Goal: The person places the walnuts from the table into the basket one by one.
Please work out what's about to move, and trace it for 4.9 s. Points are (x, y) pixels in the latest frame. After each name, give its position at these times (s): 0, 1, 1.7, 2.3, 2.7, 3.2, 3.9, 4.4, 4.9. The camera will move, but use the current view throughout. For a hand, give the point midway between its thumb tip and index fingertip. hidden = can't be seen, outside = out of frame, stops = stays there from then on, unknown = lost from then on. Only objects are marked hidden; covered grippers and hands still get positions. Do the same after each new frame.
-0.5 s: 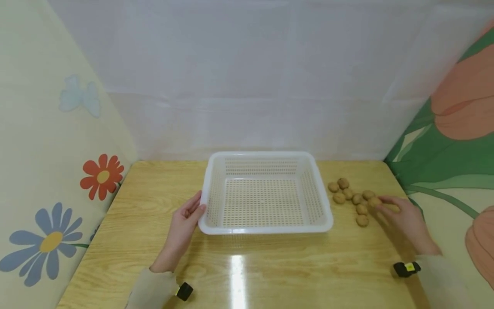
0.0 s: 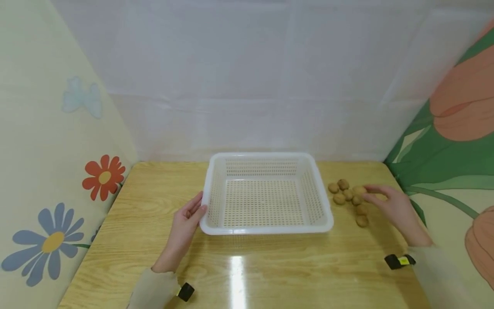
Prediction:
brown walnut: (359, 191) (284, 167) (240, 177) (233, 185) stops
right hand: (355, 190) (277, 167) (232, 176) (224, 185) (227, 182) (243, 172) (281, 174) (314, 179) (345, 185)

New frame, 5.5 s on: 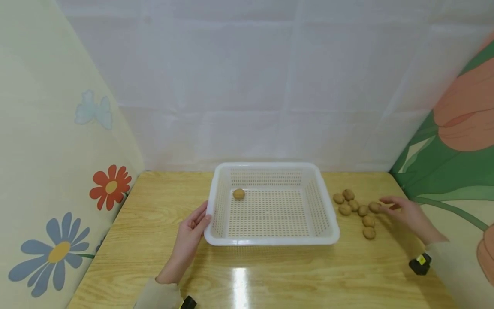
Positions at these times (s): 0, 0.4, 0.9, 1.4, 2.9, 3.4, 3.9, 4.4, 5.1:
brown walnut: (375, 207) (375, 207) (376, 206) (376, 205) (308, 183) (277, 180) (260, 182) (252, 194) (252, 195)
right hand: (371, 205) (369, 206) (370, 206) (371, 203) (299, 183) (270, 181) (252, 183) (242, 193) (246, 192)

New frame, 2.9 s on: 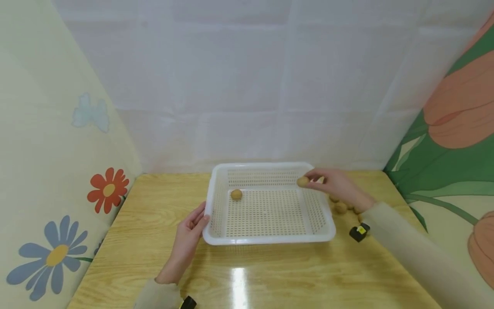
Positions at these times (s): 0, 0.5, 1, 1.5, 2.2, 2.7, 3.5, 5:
brown walnut: (303, 182) (273, 180) (257, 182) (249, 194) stops
right hand: (295, 182) (267, 181) (249, 183) (240, 194) (243, 192) (260, 187) (292, 186) (355, 208)

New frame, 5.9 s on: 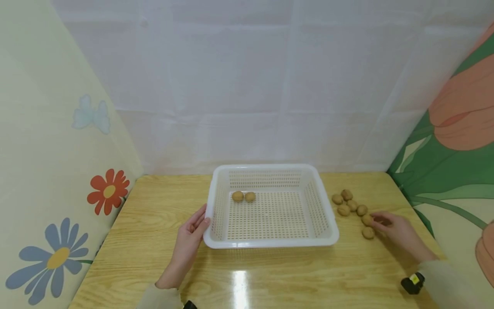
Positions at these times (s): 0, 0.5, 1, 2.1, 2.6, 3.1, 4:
brown walnut: (367, 220) (368, 219) (369, 217) (335, 193) (308, 184) (282, 181) (262, 195)
right hand: (362, 219) (362, 219) (362, 215) (329, 192) (300, 185) (274, 182) (254, 194)

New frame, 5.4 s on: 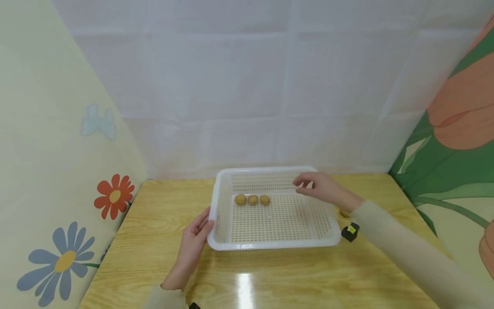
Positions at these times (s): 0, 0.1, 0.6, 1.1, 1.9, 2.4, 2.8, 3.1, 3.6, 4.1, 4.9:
brown walnut: (370, 233) (370, 233) (370, 233) (370, 233) (370, 233) (368, 231) (366, 230) (364, 227) (351, 204) (317, 187) (280, 191)
right hand: (286, 189) (293, 189) (324, 197) (351, 215) (363, 232) (360, 231) (359, 229) (358, 225) (345, 201) (308, 186) (271, 190)

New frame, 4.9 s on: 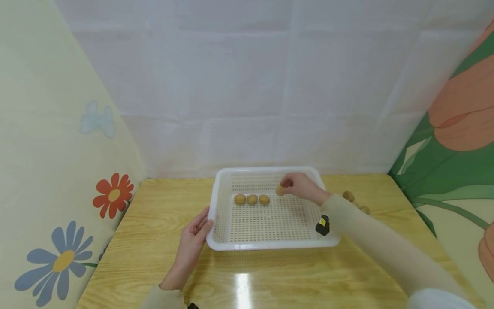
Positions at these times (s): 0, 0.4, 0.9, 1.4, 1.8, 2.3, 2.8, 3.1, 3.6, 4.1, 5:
brown walnut: (364, 210) (364, 210) (364, 210) (364, 210) (364, 210) (364, 210) (364, 210) (362, 213) (361, 215) (360, 213) (334, 198)
right hand: (271, 190) (266, 197) (268, 193) (281, 186) (309, 191) (348, 200) (359, 210) (357, 212) (354, 215) (354, 212) (327, 196)

